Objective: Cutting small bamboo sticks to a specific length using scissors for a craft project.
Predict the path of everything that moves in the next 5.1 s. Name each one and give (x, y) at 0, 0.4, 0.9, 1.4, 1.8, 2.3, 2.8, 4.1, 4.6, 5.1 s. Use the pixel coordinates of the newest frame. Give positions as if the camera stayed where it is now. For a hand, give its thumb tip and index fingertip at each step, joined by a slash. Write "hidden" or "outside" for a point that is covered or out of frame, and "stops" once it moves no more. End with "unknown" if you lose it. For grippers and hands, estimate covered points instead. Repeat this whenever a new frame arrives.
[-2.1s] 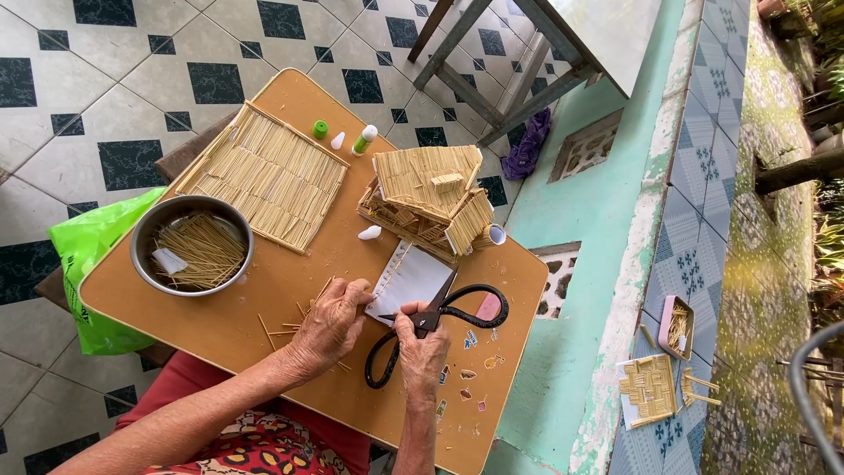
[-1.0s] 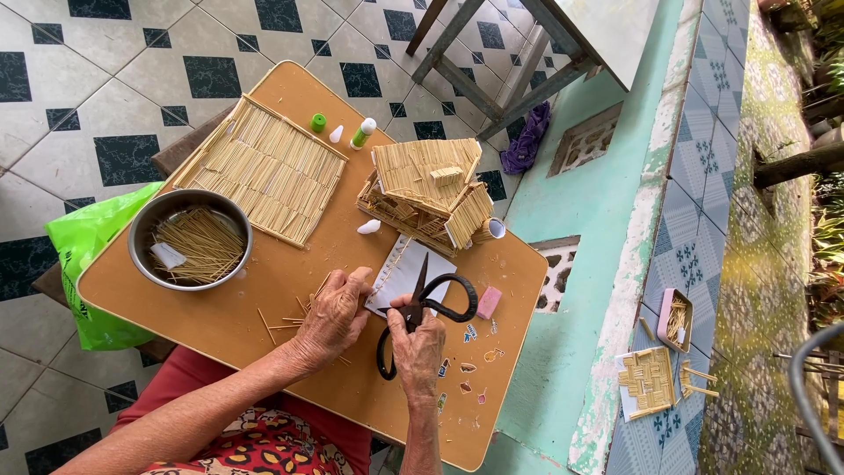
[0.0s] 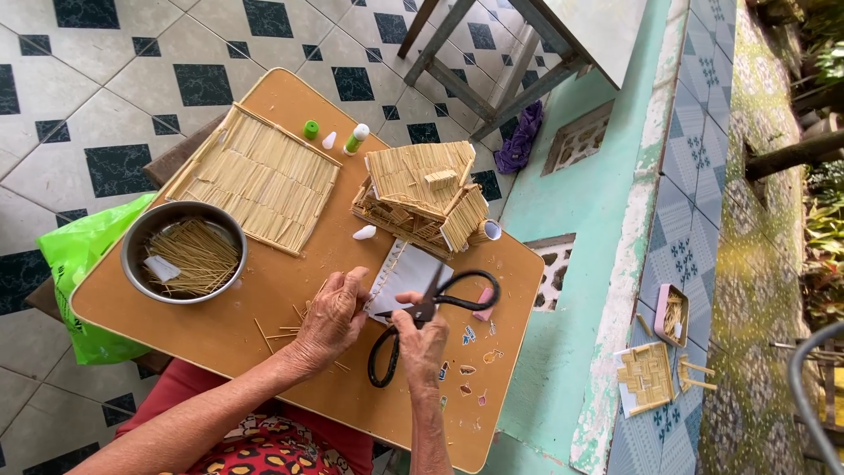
large black scissors: (423, 310) (429, 312) (431, 308) (425, 308) (415, 318) (414, 311) (434, 326) (401, 310) (415, 326) (435, 339)
right hand: (399, 312)/(398, 299) (403, 313)/(403, 303) (403, 311)/(405, 299) (402, 309)/(399, 298) (394, 320)/(389, 311) (396, 313)/(394, 302) (404, 320)/(409, 312) (390, 314)/(386, 305) (394, 320)/(391, 318) (412, 331)/(413, 327)

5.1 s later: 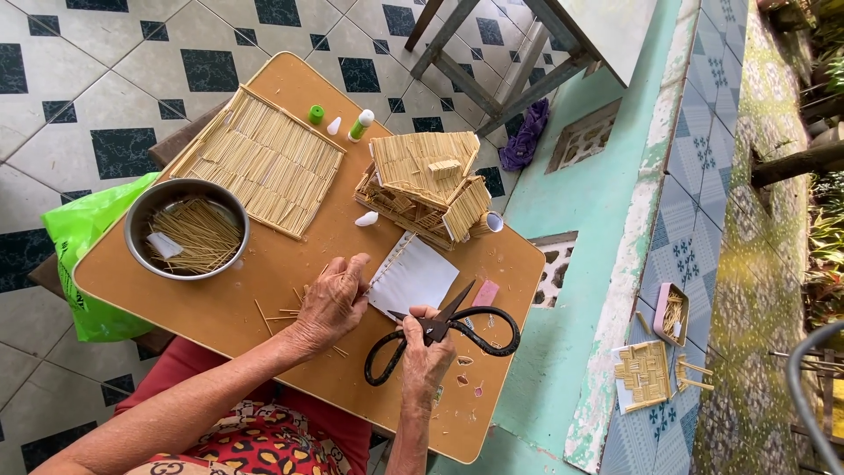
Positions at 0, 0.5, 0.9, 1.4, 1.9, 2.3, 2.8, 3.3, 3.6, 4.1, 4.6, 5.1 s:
large black scissors: (434, 327) (432, 327) (431, 325) (430, 326) (429, 326) (438, 326) (442, 331) (444, 332) (444, 332) (403, 301) (401, 307) (404, 301)
right hand: (411, 318)/(412, 314) (409, 316)/(410, 313) (409, 315)/(408, 312) (406, 316)/(406, 314) (405, 317)/(404, 316) (413, 315)/(413, 313) (415, 320)/(418, 316) (417, 320)/(419, 316) (417, 320)/(419, 316) (391, 307)/(390, 301) stops

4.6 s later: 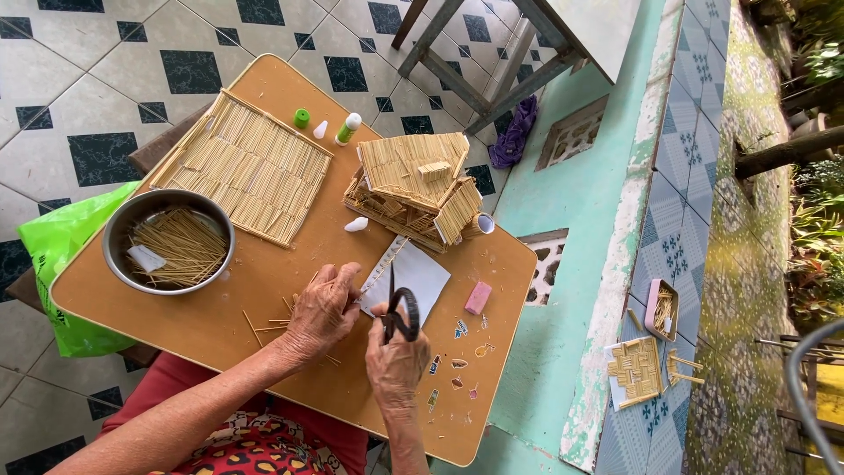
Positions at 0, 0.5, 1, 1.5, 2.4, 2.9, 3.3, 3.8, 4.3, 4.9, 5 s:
large black scissors: (393, 314) (396, 307) (432, 337) (382, 299) (413, 323) (430, 334) (438, 341) (432, 339) stops
left hand: (346, 307)/(358, 270) (350, 304)/(357, 268) (352, 303)/(357, 270) (350, 309)/(355, 271) (355, 309)/(358, 262) (358, 307)/(362, 260) (352, 307)/(356, 255) (342, 353)/(376, 317) (357, 358)/(384, 326) stops
right hand: (383, 317)/(381, 310) (389, 313)/(380, 305) (403, 327)/(405, 323) (379, 312)/(374, 309) (392, 321)/(388, 322) (406, 327)/(405, 325) (415, 331)/(415, 328) (409, 330)/(408, 328) stops

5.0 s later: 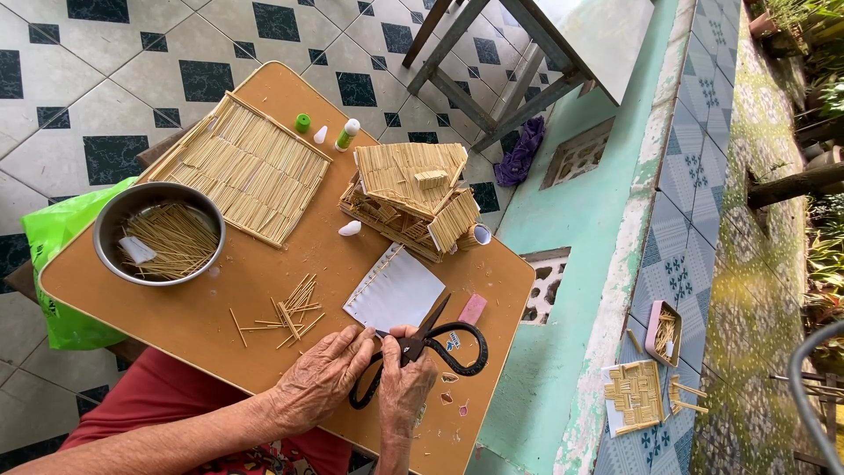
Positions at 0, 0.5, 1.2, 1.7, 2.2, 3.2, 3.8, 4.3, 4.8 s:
large black scissors: (413, 346) (407, 343) (422, 333) (424, 338) (386, 315) (434, 362) (434, 361) (429, 355) (441, 351)
right hand: (391, 338)/(389, 338) (388, 337)/(387, 337) (397, 331)/(395, 326) (397, 332)/(398, 328) (376, 324)/(376, 319) (410, 348)/(409, 347) (410, 347)/(409, 347) (405, 345)/(405, 344) (411, 341)/(412, 340)

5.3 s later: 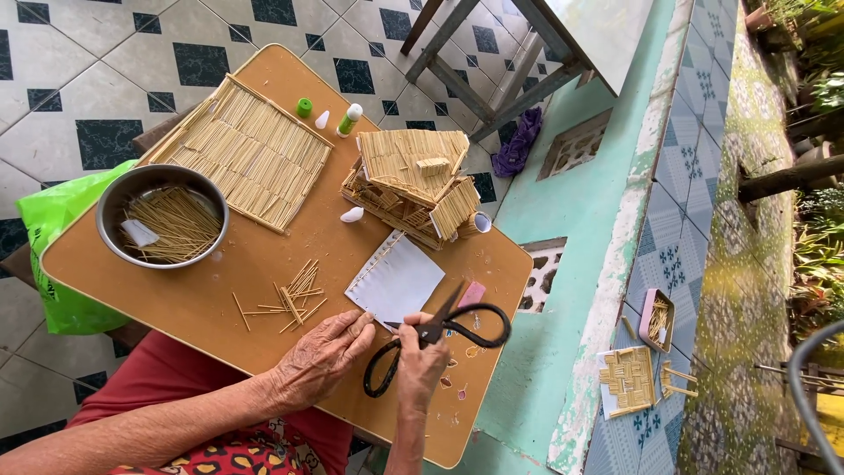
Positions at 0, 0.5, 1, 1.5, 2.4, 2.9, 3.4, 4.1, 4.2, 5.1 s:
large black scissors: (430, 330) (435, 341) (444, 350) (443, 351) (448, 343) (437, 342) (449, 355) (447, 353) (447, 353) (452, 343)
right hand: (407, 326)/(406, 323) (412, 332)/(410, 331) (420, 337)/(418, 338) (419, 338)/(418, 338) (420, 333)/(422, 332) (416, 336)/(413, 333) (424, 342)/(423, 341) (424, 340)/(422, 341) (424, 341)/(422, 340) (425, 337)/(425, 333)

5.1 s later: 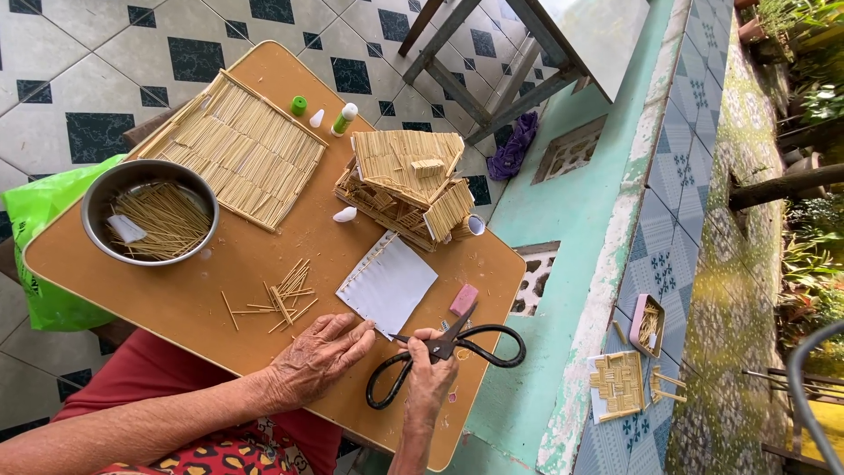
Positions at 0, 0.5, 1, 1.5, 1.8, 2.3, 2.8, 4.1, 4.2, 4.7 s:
large black scissors: (442, 346) (436, 345) (449, 361) (446, 364) (437, 358) (436, 357) (435, 352) (458, 384) (451, 385) (439, 372)
left hand: (346, 352)/(372, 333) (343, 351)/(370, 333) (348, 351)/(371, 334) (350, 363)/(376, 349) (347, 365)/(377, 346) (350, 364)/(377, 344) (351, 362)/(379, 344) (353, 371)/(376, 349) (354, 366)/(372, 353) (322, 372)/(332, 372)
right hand: (416, 339)/(416, 335) (411, 337)/(411, 336) (427, 349)/(425, 349) (423, 351)/(420, 349) (414, 345)/(413, 344) (413, 345)/(411, 343) (412, 341)/(409, 342) (433, 372)/(435, 365) (428, 375)/(428, 373) (428, 368)/(426, 357)

